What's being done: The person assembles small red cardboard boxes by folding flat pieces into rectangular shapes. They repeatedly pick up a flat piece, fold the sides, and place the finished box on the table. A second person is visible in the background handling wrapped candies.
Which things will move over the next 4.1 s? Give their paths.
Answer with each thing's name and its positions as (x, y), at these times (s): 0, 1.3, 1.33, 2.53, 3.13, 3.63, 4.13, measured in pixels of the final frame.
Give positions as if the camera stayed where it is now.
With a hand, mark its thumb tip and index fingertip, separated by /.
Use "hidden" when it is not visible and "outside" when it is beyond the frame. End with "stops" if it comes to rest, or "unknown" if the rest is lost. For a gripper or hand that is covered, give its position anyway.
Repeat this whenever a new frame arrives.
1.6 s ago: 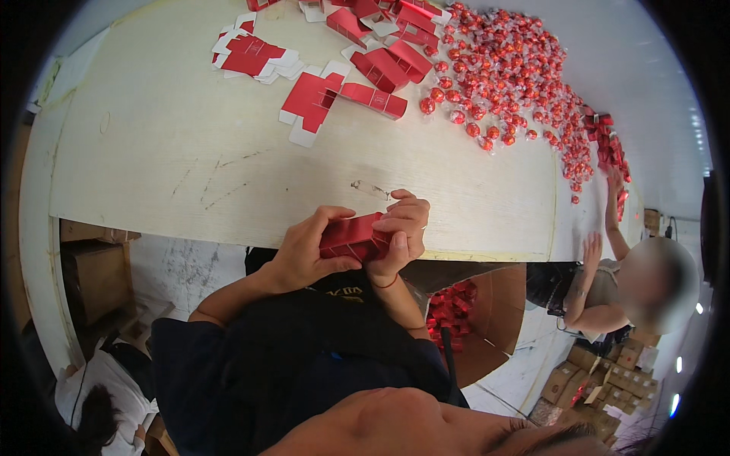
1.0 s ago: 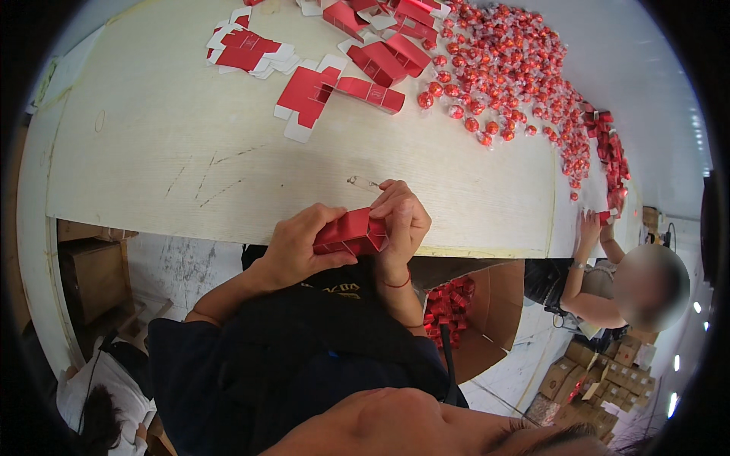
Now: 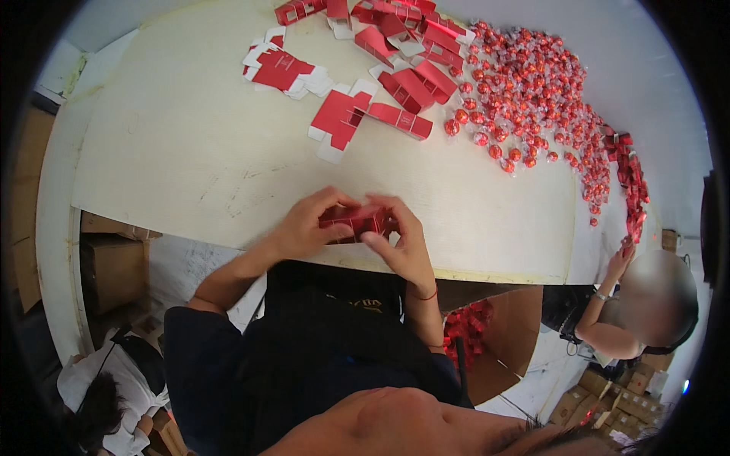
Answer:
red cardboard box: (356, 222) (417, 137) stops
red cardboard box: (340, 117) (375, 227) (376, 227) (371, 247) (391, 258) (396, 264) (396, 265)
left hand: (353, 232)/(351, 208) (339, 207)/(355, 196) (338, 209)/(356, 198) (355, 244)/(357, 215) (379, 293)/(385, 234) (377, 297)/(387, 241) (376, 295)/(389, 241)
right hand: (365, 232)/(369, 204) (337, 240)/(334, 202) (336, 243)/(337, 202) (344, 256)/(360, 221) (437, 264)/(426, 237) (448, 271)/(426, 250) (449, 268)/(425, 250)

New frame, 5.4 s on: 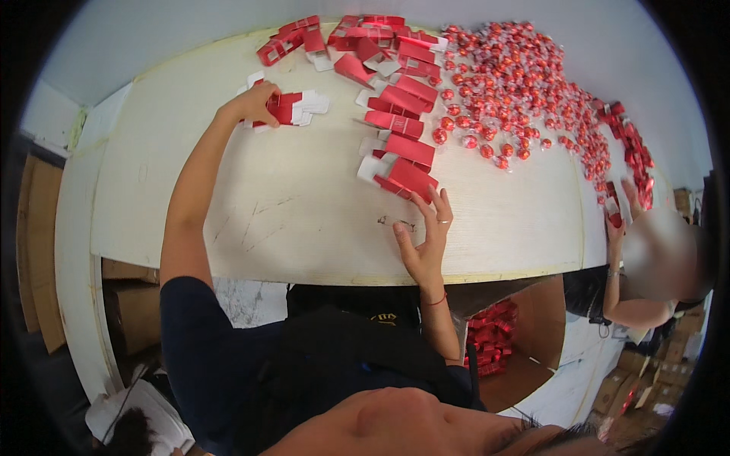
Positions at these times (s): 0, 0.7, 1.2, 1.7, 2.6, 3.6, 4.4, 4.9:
red cardboard box: (279, 108) (318, 141) (374, 218) (378, 239) (377, 243) (379, 248) (365, 245) (368, 250)
left hand: (271, 128)/(283, 96) (318, 167)/(314, 114) (360, 266)/(376, 220) (358, 285)/(359, 246) (369, 253)/(372, 234) (388, 281)/(375, 237) (364, 265)/(361, 222) (372, 269)/(373, 227)
right hand: (397, 224)/(416, 194) (338, 210)/(386, 147) (356, 252)/(344, 191) (353, 262)/(353, 213) (345, 262)/(364, 193) (409, 237)/(393, 223) (391, 239)/(390, 220) (398, 241)/(406, 217)

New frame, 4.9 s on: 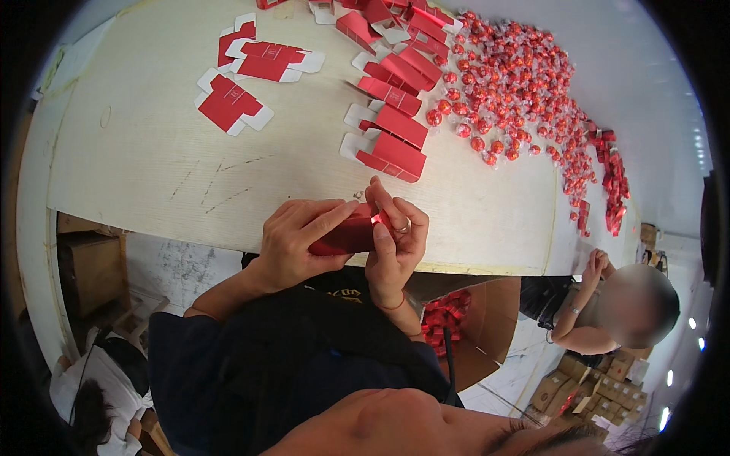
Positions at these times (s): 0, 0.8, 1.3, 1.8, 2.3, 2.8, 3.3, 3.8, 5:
red cardboard box: (346, 231) (339, 231) (339, 233) (379, 147) (335, 127) stops
red cardboard box: (229, 103) (229, 103) (229, 103) (235, 100) (228, 139) (345, 211) (345, 218) (347, 224) (366, 226)
left hand: (344, 249)/(354, 207) (343, 253)/(344, 201) (348, 256)/(349, 203) (207, 117)/(234, 81) (230, 146)/(236, 114) (338, 215)/(347, 198) (328, 232)/(346, 218) (339, 243)/(336, 221) (364, 263)/(354, 190)
right hand: (378, 225)/(392, 201) (347, 232)/(377, 178) (359, 239)/(374, 225) (389, 166)/(432, 134) (326, 196)/(344, 163) (315, 257)/(322, 177) (311, 267)/(325, 184) (311, 265)/(331, 203) (388, 224)/(395, 199)

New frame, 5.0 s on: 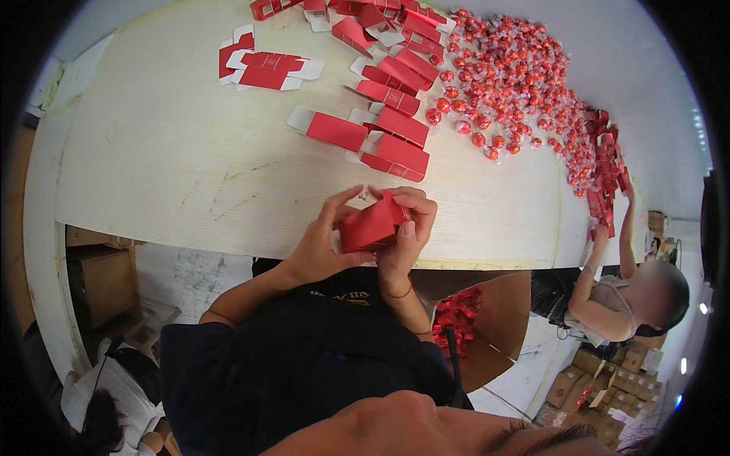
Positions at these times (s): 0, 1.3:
red cardboard box: (372, 225) (346, 200)
left hand: (372, 262)/(359, 191) (348, 225)/(336, 188)
right hand: (393, 221)/(399, 197) (380, 207)/(381, 174)

